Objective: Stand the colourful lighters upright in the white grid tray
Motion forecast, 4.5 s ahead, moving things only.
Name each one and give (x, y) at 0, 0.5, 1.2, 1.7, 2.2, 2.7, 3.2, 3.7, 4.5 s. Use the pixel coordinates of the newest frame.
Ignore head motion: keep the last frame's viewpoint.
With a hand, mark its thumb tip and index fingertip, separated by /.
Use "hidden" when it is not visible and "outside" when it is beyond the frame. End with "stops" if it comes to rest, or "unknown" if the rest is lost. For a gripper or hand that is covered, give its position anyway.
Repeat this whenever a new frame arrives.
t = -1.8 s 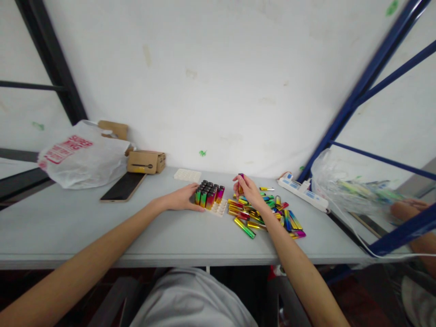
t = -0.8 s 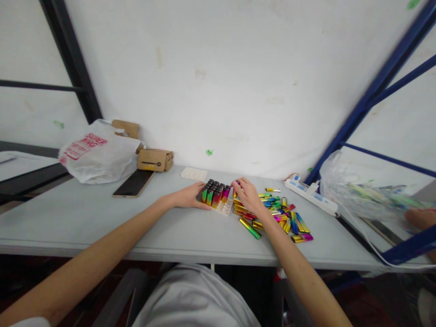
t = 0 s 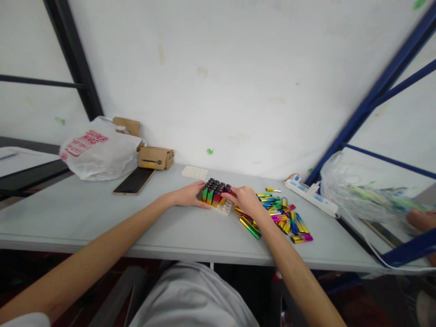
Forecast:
red and gold lighter: hidden hidden hidden (242, 198) (241, 183) (245, 195) (242, 188) (239, 188) hidden
right hand: (222, 194)/(230, 199) (224, 194)/(233, 205) (233, 196)/(234, 200) (238, 201)/(243, 205) (241, 182)/(239, 179) (241, 178)/(238, 188) (241, 175)/(243, 192) (239, 180)/(240, 193) unknown

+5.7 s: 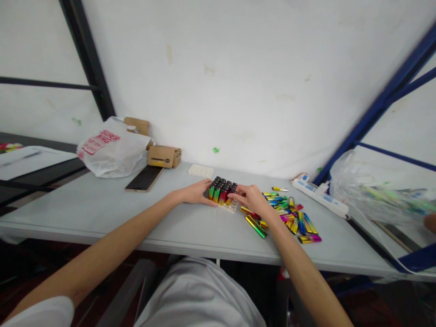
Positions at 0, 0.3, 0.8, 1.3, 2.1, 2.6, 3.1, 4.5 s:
green and gold lighter: (255, 227) (255, 227) (255, 224) (257, 200) (251, 178) (250, 184) (247, 184) (233, 197)
right hand: (227, 195)/(236, 200) (232, 191)/(241, 200) (257, 227)/(259, 223) (252, 204)/(251, 199) (246, 173)/(248, 185) (242, 179)/(247, 190) (238, 178)/(244, 190) (233, 195)/(240, 205)

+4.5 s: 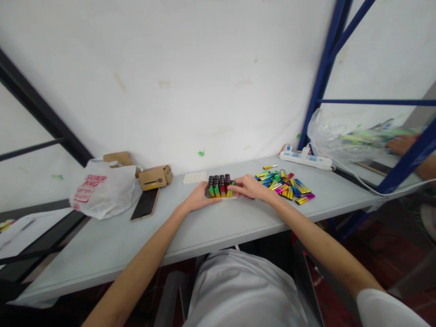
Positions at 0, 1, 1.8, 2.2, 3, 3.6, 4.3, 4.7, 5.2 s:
red and gold lighter: hidden (247, 193) (240, 177) (242, 180) (243, 177) (243, 174) (243, 175) (239, 172) (236, 182)
right hand: (229, 188)/(238, 195) (239, 194)/(243, 191) (240, 174)/(241, 175) (236, 171)/(241, 179) unknown

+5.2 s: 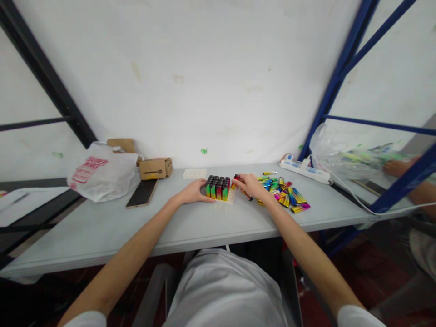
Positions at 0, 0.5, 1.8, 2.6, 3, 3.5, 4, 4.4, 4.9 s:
silver and gold lighter: hidden hidden (241, 181) (244, 177) (246, 169) (245, 171) (243, 173) (240, 176) (232, 188)
right hand: (232, 181)/(236, 186) (231, 186)/(235, 188) (240, 180)/(238, 173) (238, 167)/(239, 171) (239, 165)/(246, 178) (240, 171)/(246, 179) (239, 172)/(244, 180) (237, 169)/(239, 178) (232, 185)/(240, 191)

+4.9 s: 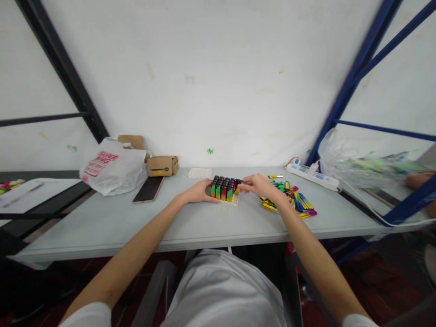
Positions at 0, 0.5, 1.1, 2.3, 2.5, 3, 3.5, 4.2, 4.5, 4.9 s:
blue and gold lighter: hidden hidden (250, 186) (248, 175) (248, 173) (246, 180) (246, 179) (246, 176) (243, 187) (237, 191)
right hand: (237, 186)/(245, 192) (237, 192)/(243, 197) (249, 189)/(247, 184) (241, 171)/(244, 181) (240, 171)/(247, 180) (242, 170)/(247, 185) (244, 171)/(247, 185) (246, 166)/(239, 179) (238, 183)/(241, 185) (237, 188)/(242, 191)

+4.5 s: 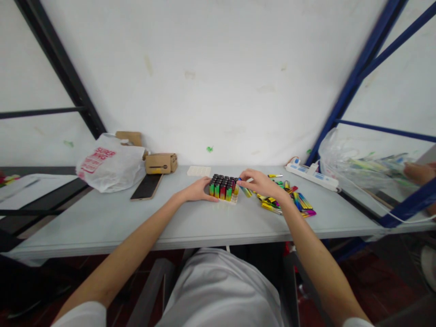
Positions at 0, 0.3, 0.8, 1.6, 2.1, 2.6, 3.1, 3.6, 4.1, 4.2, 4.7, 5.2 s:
blue and gold lighter: hidden hidden hidden (255, 185) (255, 176) (250, 174) (247, 177) (247, 177) (246, 179) (246, 178) (243, 182) (236, 192)
right hand: (237, 182)/(241, 184) (236, 187)/(241, 190) (233, 189)/(243, 193) (254, 186)/(249, 186) (252, 175)/(251, 175) (246, 169)/(246, 176) (243, 166)/(247, 182) (244, 170)/(248, 181) (242, 172)/(247, 183) (242, 169)/(246, 183) (241, 181)/(243, 184) (234, 187)/(241, 186)

